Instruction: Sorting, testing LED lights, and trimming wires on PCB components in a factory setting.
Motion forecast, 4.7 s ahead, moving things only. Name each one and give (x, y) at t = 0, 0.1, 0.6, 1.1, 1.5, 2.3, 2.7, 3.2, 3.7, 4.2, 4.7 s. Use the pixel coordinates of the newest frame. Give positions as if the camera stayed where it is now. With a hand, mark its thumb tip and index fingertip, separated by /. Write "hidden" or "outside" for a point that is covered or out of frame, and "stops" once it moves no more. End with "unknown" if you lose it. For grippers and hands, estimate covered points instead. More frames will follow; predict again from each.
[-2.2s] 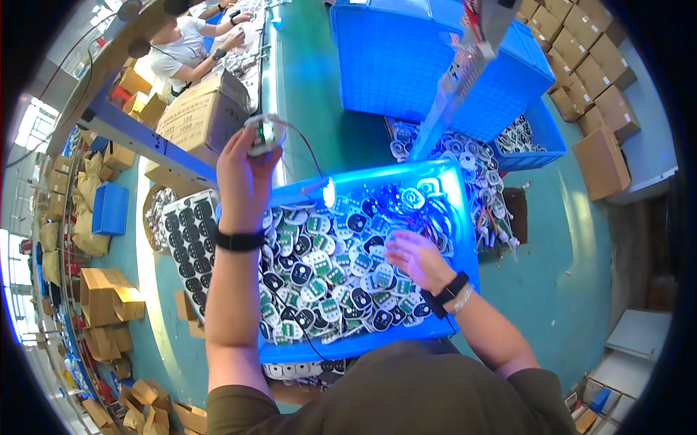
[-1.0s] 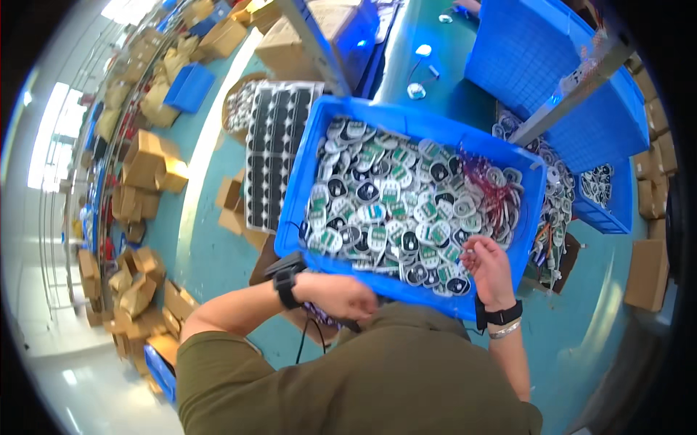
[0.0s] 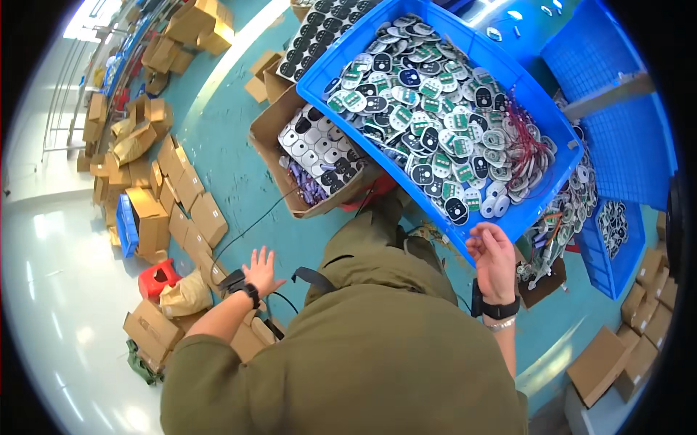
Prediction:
left hand: (279, 281)/(273, 260) (287, 273)/(279, 251) (319, 230)/(317, 225) (323, 299)/(320, 303) (305, 272)/(309, 268) (313, 277)/(319, 258) (278, 311)/(281, 311) (273, 362)/(271, 358) (288, 368)/(291, 361) (278, 358)/(273, 360) (280, 362)/(275, 363)
right hand: (488, 232)/(482, 228) (490, 237)/(484, 232) (467, 241)/(461, 238) (467, 259)/(462, 256) (392, 269)/(393, 228) (368, 233)/(363, 241) (363, 294)/(368, 292) (287, 349)/(288, 346) (303, 365)/(301, 359) (290, 356)/(297, 353) (294, 361)/(299, 359)

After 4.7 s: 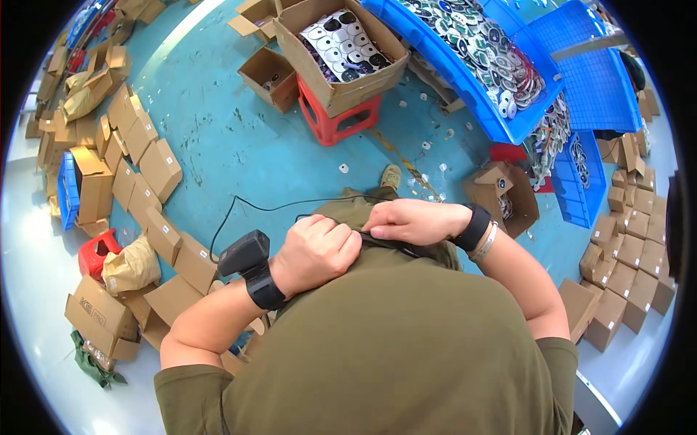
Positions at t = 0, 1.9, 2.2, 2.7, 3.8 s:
left hand: (346, 244)/(340, 247) (302, 273)/(307, 263) (273, 293)/(274, 288) (328, 259)/(308, 265) (230, 192)/(231, 178)
right hand: (373, 234)/(370, 238) (358, 236)/(364, 224) (337, 258)/(343, 241) (341, 243)/(344, 228) (478, 232)/(476, 230)

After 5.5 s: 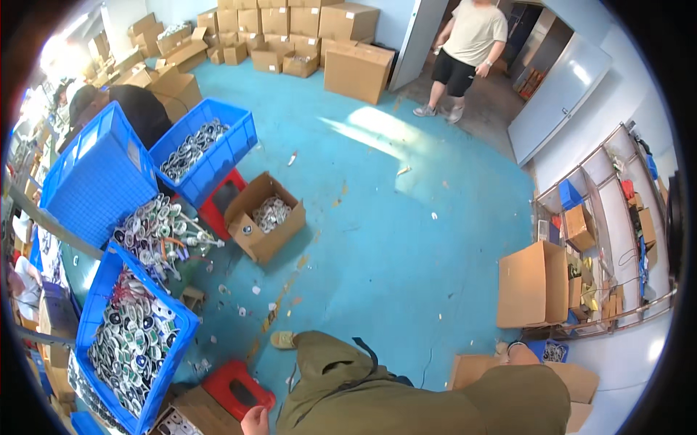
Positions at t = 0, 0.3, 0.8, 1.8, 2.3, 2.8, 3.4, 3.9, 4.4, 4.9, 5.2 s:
left hand: (264, 413)/(262, 410) (269, 393)/(264, 388) (315, 394)/(310, 382) (321, 400)/(318, 396) (330, 417)/(327, 412) (328, 410)/(323, 405) (330, 402)/(321, 398) (324, 395)/(316, 397) (329, 383)/(325, 383) (332, 362)/(326, 363) (330, 361)/(325, 360)
right hand: (495, 346)/(497, 344) (453, 238)/(450, 244) (312, 329)/(301, 333) (357, 301)/(357, 307) (337, 402)/(341, 402) (330, 394)/(326, 397) (321, 384)/(325, 387) (321, 378)/(321, 382) (325, 374)/(322, 377) (331, 361)/(324, 362) (322, 362)/(318, 364)

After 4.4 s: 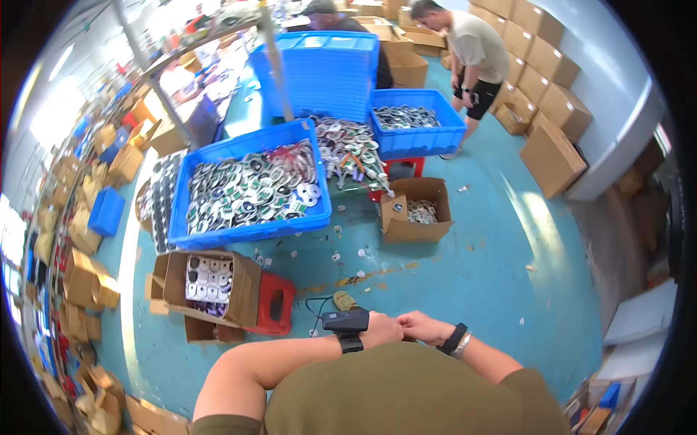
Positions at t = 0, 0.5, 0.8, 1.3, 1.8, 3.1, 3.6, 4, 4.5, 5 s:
left hand: (389, 342)/(386, 340) (406, 331)/(401, 328) (409, 328)/(406, 324) (395, 307)/(395, 304) (371, 244)/(366, 243) (319, 210)/(327, 217) (303, 223)/(312, 222) (232, 223)/(235, 224) (260, 219)/(254, 205) (257, 212)/(249, 203)
right hand: (394, 334)/(388, 335) (407, 329)/(401, 326) (405, 323)/(400, 322) (402, 307)/(398, 303) (377, 257)/(373, 260) (336, 228)/(334, 232) (360, 240)/(355, 235) (359, 204)/(356, 203) (282, 197)/(283, 192) (302, 176)/(300, 173)

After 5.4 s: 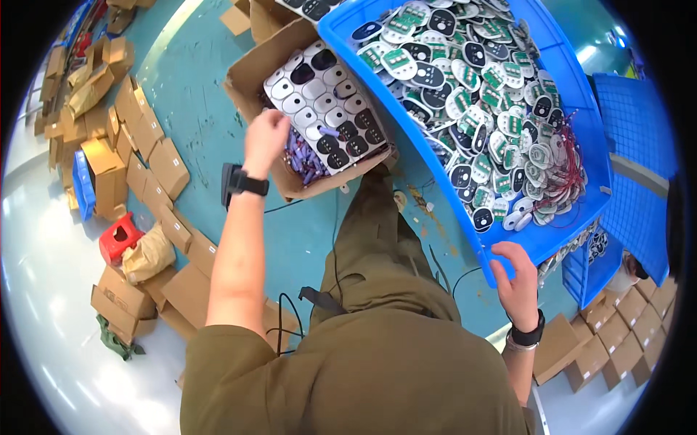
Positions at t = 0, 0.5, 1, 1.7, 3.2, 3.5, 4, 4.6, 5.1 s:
small purple battery with lead: (328, 132) (325, 133) (480, 252) hidden hidden hidden hidden hidden hidden
white oval plate with green circuit board: hidden hidden hidden hidden (518, 335) (525, 328) (547, 351) (546, 361) (549, 363)
left hand: (294, 118)/(289, 112) (321, 138)/(315, 135) (458, 255)/(467, 238) (516, 190)/(515, 171) (539, 321)/(532, 315) (534, 316)/(537, 306) (544, 352)/(564, 329) (537, 358)/(565, 354) (539, 359)/(567, 354)
right hand: (497, 263)/(501, 253) (475, 275)/(479, 264) (493, 226)/(494, 191) (523, 288)/(517, 282) (529, 342)/(530, 334) (533, 337)/(537, 332) (535, 364)/(542, 366) (532, 370)/(539, 373) (538, 372)/(541, 375)

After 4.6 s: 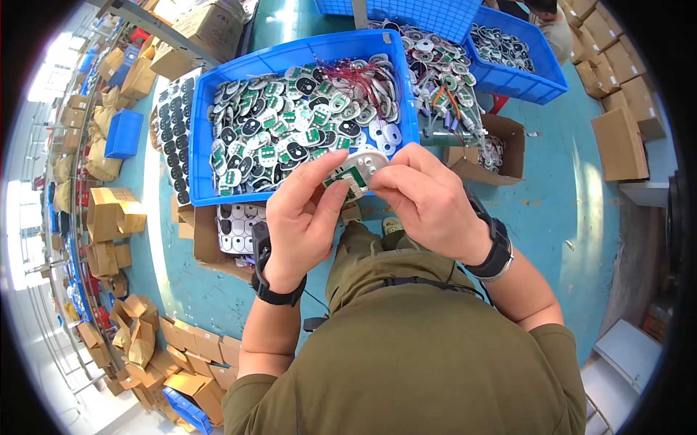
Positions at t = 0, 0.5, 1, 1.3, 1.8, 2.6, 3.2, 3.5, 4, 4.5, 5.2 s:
small purple battery with lead: hidden hidden hidden hidden (347, 126) (354, 114) (323, 145) (314, 140) (296, 144) (271, 150) hidden
white oval plate with green circuit board: (355, 174) (362, 169) (355, 186) (348, 148) (326, 110) (326, 112) (296, 144) (295, 144) (293, 140) (285, 124) (268, 144)
LED module with red and black wire: hidden hidden hidden hidden hidden hidden hidden (368, 95) (369, 96) (323, 121) (290, 124)
left hand: (342, 185)/(339, 152) (350, 183)/(345, 147) (347, 206)/(332, 168) (343, 170)/(329, 132) (314, 120)/(315, 99) (313, 115)/(312, 105) (287, 148)/(287, 140) (287, 149)/(287, 142) (284, 143)/(286, 136) (270, 116)/(278, 96) (263, 113)/(272, 110)
right hand: (386, 190)/(381, 183) (392, 183)/(389, 180) (387, 214)/(376, 198) (378, 175)/(367, 163) (374, 127)/(375, 114) (409, 116)/(412, 115) (378, 115)/(378, 115) (367, 96)/(374, 95) (373, 88)/(377, 88) (334, 108)/(332, 102) (305, 131)/(304, 122)

